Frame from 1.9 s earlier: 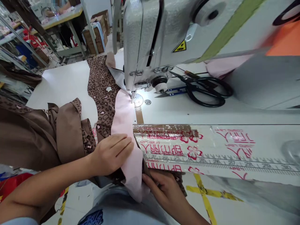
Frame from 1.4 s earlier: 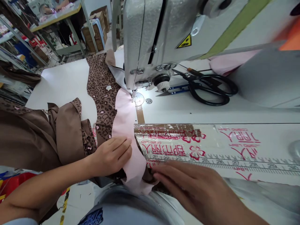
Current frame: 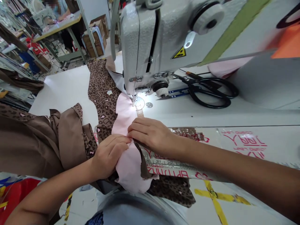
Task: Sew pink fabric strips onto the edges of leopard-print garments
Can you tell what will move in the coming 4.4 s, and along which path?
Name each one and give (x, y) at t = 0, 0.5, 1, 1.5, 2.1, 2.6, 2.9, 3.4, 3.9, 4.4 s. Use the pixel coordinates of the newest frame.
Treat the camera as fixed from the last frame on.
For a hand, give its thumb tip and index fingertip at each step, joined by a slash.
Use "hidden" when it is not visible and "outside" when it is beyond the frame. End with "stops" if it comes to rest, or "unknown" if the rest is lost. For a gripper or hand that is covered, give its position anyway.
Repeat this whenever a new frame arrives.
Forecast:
left hand: (126, 150)/(131, 150) (125, 150)/(130, 149) (131, 149)/(134, 146) (130, 154)/(131, 150) (126, 144)/(131, 139) (124, 120)/(125, 120) (130, 119)/(128, 120) (130, 118)/(133, 117) (129, 111)/(133, 110) (127, 116)/(137, 111)
right hand: (130, 136)/(130, 137) (130, 135)/(128, 135) (144, 142)/(136, 142) (144, 145)/(139, 145) (141, 148)/(134, 144) (143, 145)/(135, 143) (144, 151)/(137, 148) (144, 150)/(133, 143) (145, 147)/(134, 142) (149, 145)/(138, 143)

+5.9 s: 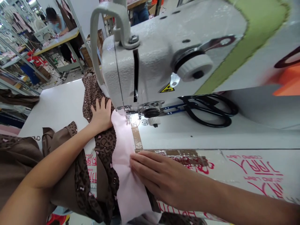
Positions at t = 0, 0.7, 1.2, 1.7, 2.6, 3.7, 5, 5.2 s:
pink scalloped fabric strip: (125, 159) (124, 161) (128, 161) (125, 156) (126, 159) (125, 155) (124, 153) (126, 156)
brown leopard-print garment: (101, 141) (98, 146) (102, 147) (98, 150) (98, 156) (89, 158) (90, 151) (89, 149)
left hand: (117, 114)/(114, 105) (124, 139)/(123, 140) (126, 145)/(135, 139) (120, 129)/(132, 127) (124, 145)/(128, 145) (125, 145)/(123, 145) (125, 144)/(132, 139) (127, 143)/(133, 138)
right hand: (142, 177)/(132, 170) (143, 178)/(133, 170) (145, 178)/(137, 175) (140, 163)/(132, 157) (142, 159)/(133, 152) (139, 145)/(130, 140) (141, 141)/(136, 140) (143, 140)/(136, 138)

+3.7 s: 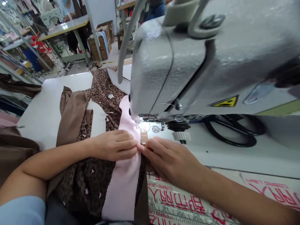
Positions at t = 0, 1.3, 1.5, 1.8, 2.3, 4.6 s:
pink scalloped fabric strip: (128, 159) (128, 157) (131, 160) (129, 152) (126, 146) (116, 149)
brown leopard-print garment: (91, 159) (93, 153) (92, 150) (91, 146) (88, 141) (79, 142)
left hand: (132, 151)/(130, 150) (133, 150)/(141, 145) (136, 149)/(142, 143) (133, 140)/(141, 136) (131, 158)/(125, 159) (87, 114)/(80, 104)
right hand: (148, 152)/(137, 145) (151, 149)/(144, 146) (154, 148)/(144, 143) (155, 144)/(143, 139) (150, 146)/(141, 139) (137, 222)/(124, 218)

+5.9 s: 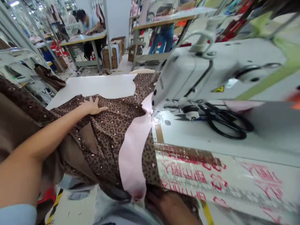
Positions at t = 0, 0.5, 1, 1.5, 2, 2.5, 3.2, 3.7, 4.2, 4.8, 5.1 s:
pink scalloped fabric strip: (134, 141) (134, 141) (132, 145) (144, 159) (145, 157) (147, 144) (146, 145) (145, 150) (146, 146) (145, 149) (145, 149)
brown leopard-print garment: (101, 131) (107, 137) (105, 137) (115, 142) (112, 139) (102, 136) (101, 130) (107, 129) (111, 125) (111, 125) (108, 127)
left hand: (111, 106)/(103, 97) (122, 110)/(118, 99) (149, 196)/(151, 190) outside outside (171, 192)/(170, 186) (164, 181)/(160, 177) (160, 157)/(159, 161) (143, 134)/(148, 135) (142, 133)/(148, 134) (147, 131)/(154, 128)
right hand: (154, 211)/(149, 206) (160, 201)/(161, 194) (156, 194)/(168, 214) (167, 192)/(161, 200) (173, 188)/(168, 198) (164, 191)/(158, 188) (178, 191)/(165, 184) (174, 192)/(164, 185) (178, 194)/(167, 187) (181, 196)/(168, 186) (182, 198)/(163, 184)

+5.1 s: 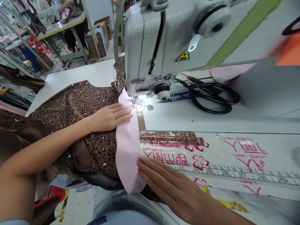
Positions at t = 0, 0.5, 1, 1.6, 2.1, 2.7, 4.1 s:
brown leopard-print garment: (80, 125) (80, 123) (84, 124) (83, 121) (85, 120) (84, 119) (82, 122)
left hand: (125, 121)/(132, 117) (126, 117)/(133, 115) (128, 112)/(134, 110) (130, 122)/(136, 115) (129, 121)/(136, 119) (128, 126)/(136, 122) (127, 120)/(138, 117)
right hand: (156, 185)/(139, 174) (151, 184)/(138, 174) (156, 172)/(141, 162) (162, 178)/(144, 168) unknown

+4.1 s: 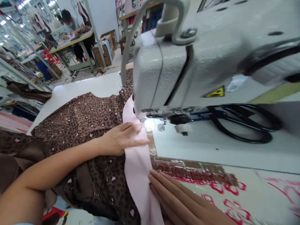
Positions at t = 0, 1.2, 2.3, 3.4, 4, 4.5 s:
pink scalloped fabric strip: (138, 161) (143, 167) (143, 158) (141, 164) (142, 167) (144, 165)
brown leopard-print garment: (84, 144) (91, 140) (87, 138) (86, 139) (88, 139) (88, 142)
left hand: (134, 142)/(147, 139) (139, 147)/(149, 143) (137, 143)/(148, 139) (142, 172)/(141, 171) (137, 171)/(143, 165) (140, 175)/(144, 174)
right hand: (165, 206)/(148, 187) (161, 179)/(150, 168) (156, 167)/(148, 160) (158, 154)/(153, 153) (157, 168)/(149, 162) (155, 167)/(150, 163)

